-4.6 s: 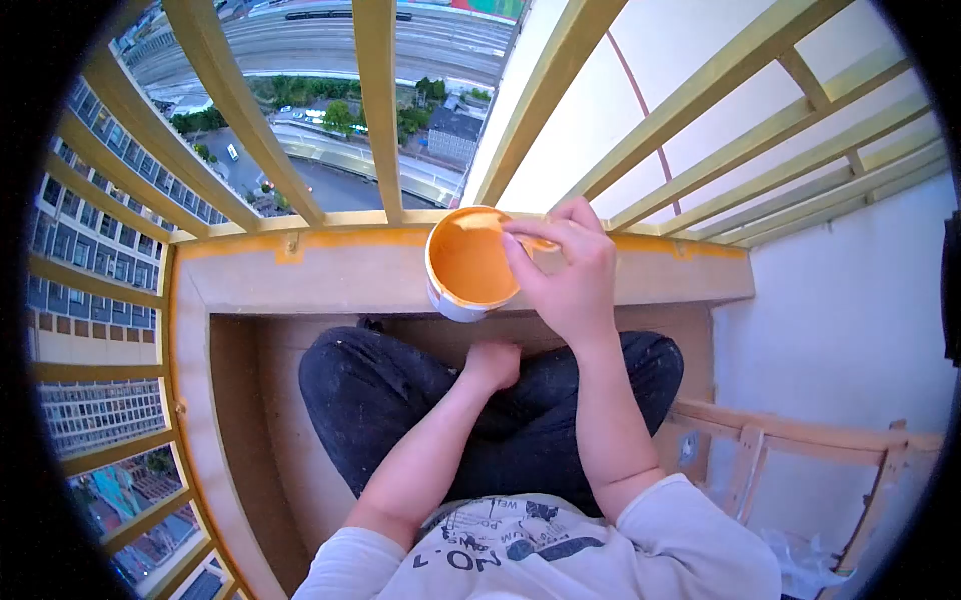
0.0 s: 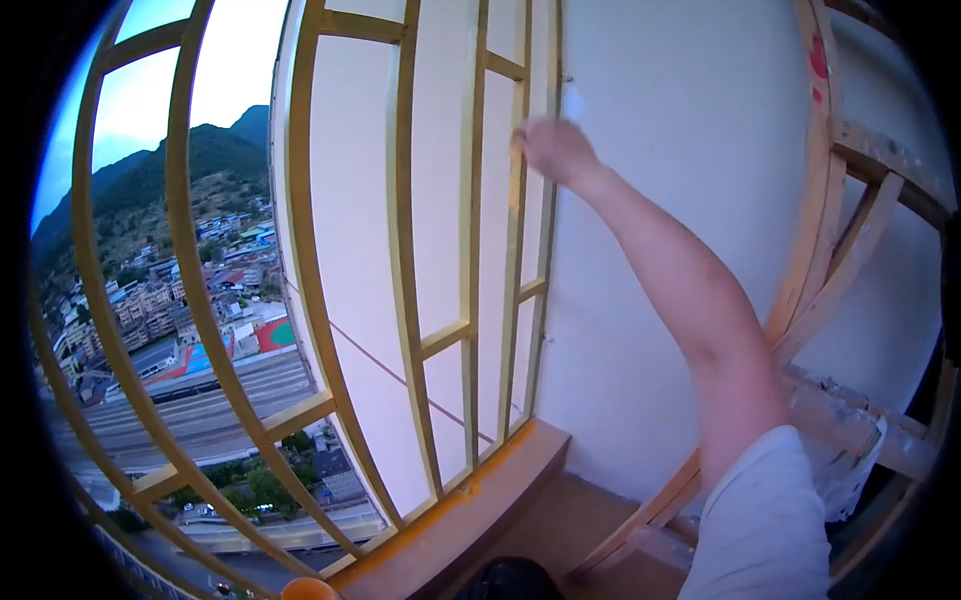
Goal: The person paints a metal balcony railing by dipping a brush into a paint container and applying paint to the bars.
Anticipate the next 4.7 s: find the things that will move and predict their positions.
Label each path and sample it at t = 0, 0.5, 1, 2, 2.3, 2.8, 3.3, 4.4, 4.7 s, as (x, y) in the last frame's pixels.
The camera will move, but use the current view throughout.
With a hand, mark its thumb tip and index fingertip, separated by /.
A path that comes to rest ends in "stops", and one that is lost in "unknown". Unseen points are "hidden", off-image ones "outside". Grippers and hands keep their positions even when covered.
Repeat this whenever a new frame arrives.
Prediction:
small orange paintbrush: hidden hidden hidden (517, 290) (472, 385) (472, 429) (424, 501) outside (320, 599)

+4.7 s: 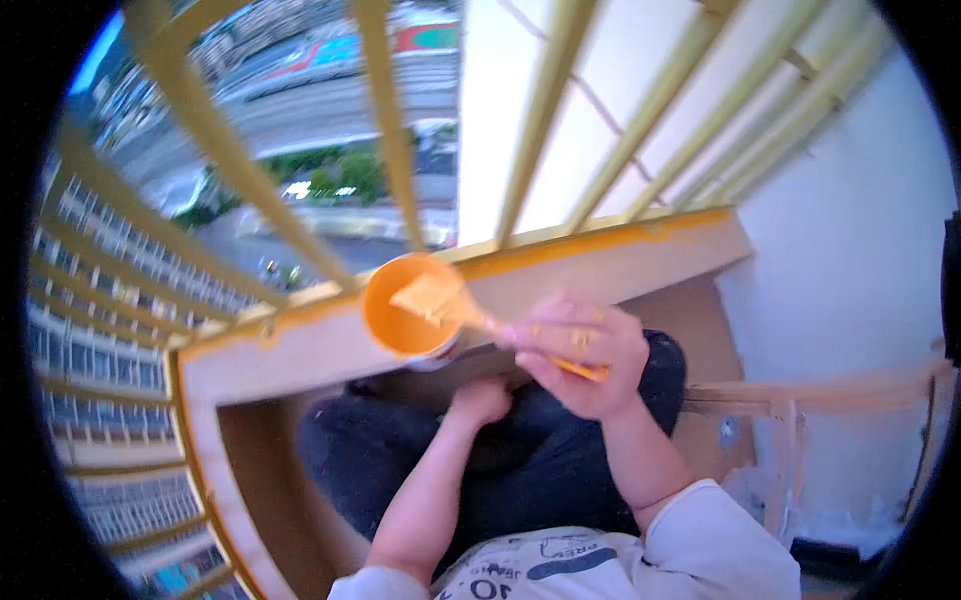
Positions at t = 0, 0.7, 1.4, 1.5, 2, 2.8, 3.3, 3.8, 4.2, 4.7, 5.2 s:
small orange paintbrush: (478, 318) (797, 111) (778, 106) (792, 102) (795, 105) (764, 148) (662, 243) (418, 273) (420, 270) (408, 300) (588, 236)
right hand: (524, 337)/(512, 321) (778, 149)/(785, 128) (770, 141)/(770, 141) (775, 137)/(774, 138) (778, 141)/(782, 144) (751, 170)/(755, 151) (690, 231)/(678, 229) (422, 287)/(417, 276) (429, 288)/(413, 278) (426, 306)/(410, 300) (590, 246)/(585, 234)

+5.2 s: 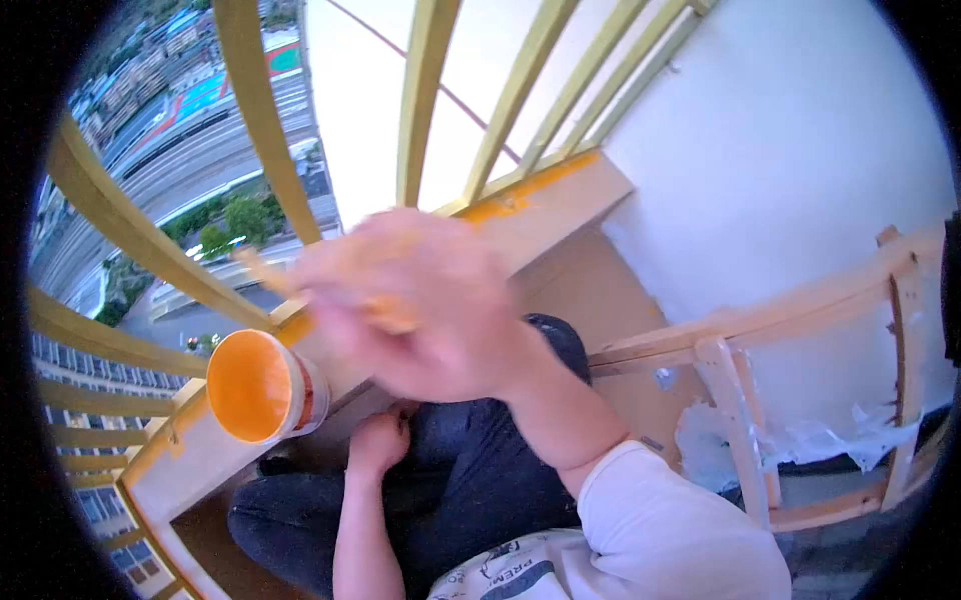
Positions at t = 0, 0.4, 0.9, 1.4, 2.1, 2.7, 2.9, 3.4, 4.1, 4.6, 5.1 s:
small orange paintbrush: (315, 289) (542, 161) (538, 140) (543, 127) (568, 87) (566, 179) (613, 120) (576, 166) (626, 115) (671, 45) (701, 38)
right hand: (323, 301)/(309, 289) (545, 157)/(546, 154) (530, 145)/(534, 144) (532, 137)/(537, 141) (585, 78)/(586, 86) (561, 166)/(559, 175) (612, 120)/(601, 133) (584, 148)/(576, 165) (630, 93)/(620, 111) (679, 29)/(664, 51) (705, 34)/(680, 49)

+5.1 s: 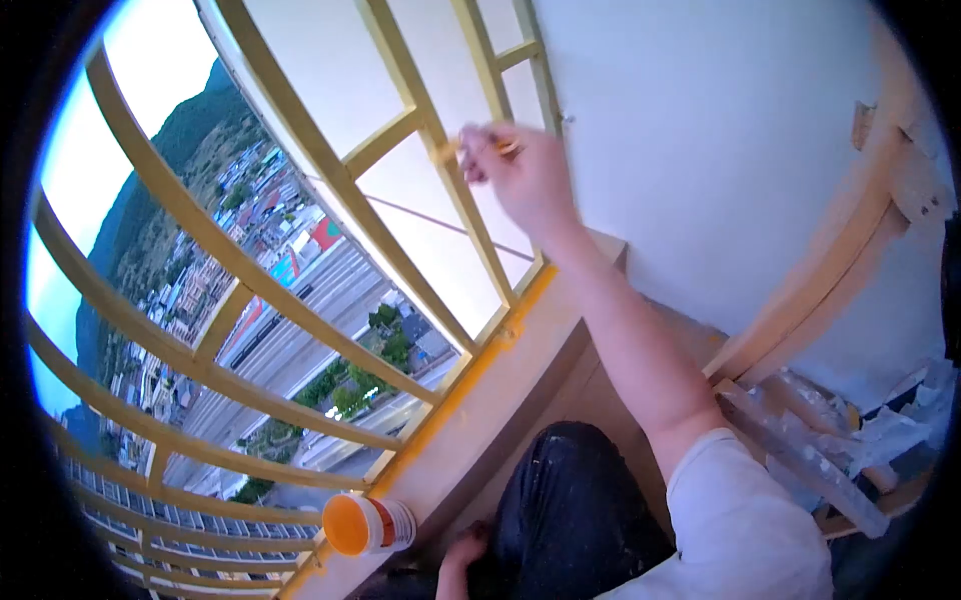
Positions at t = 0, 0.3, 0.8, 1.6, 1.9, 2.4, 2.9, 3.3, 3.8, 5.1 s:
small orange paintbrush: (471, 148) (461, 310) (432, 282) (460, 322) (483, 349) (493, 332) (479, 330) (473, 341) (477, 321) (380, 208)
right hand: (466, 146)/(468, 177) (471, 302)/(465, 312) (449, 288)/(443, 295) (457, 308)/(466, 327) (480, 323)/(485, 345) (478, 320)/(483, 332) (477, 311)/(469, 333) (468, 322)/(474, 336) (477, 303)/(472, 325) (384, 218)/(378, 241)

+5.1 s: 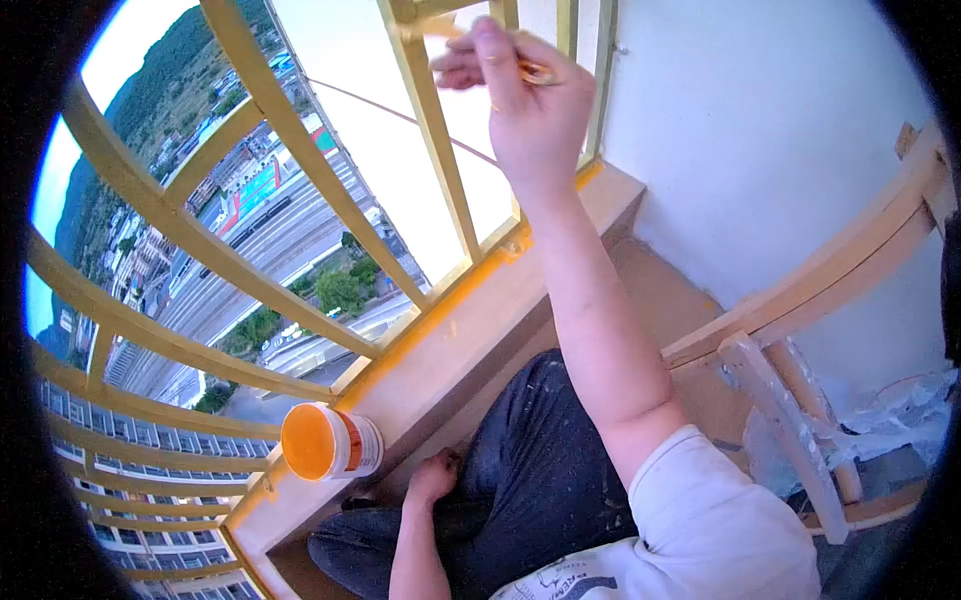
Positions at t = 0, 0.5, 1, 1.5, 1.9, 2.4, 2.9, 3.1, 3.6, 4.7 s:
small orange paintbrush: (468, 42) (452, 139) (386, 245) (380, 299) (416, 339) (451, 295) (465, 289) (464, 288) (452, 293) (465, 282)
right hand: (477, 47)/(446, 83) (467, 117)/(450, 151) (369, 237)/(374, 261) (363, 301)/(368, 294) (404, 331)/(412, 331) (448, 286)/(450, 297) (449, 280)/(455, 299) (448, 280)/(456, 298) (444, 278)/(449, 293) (469, 270)/(469, 292)

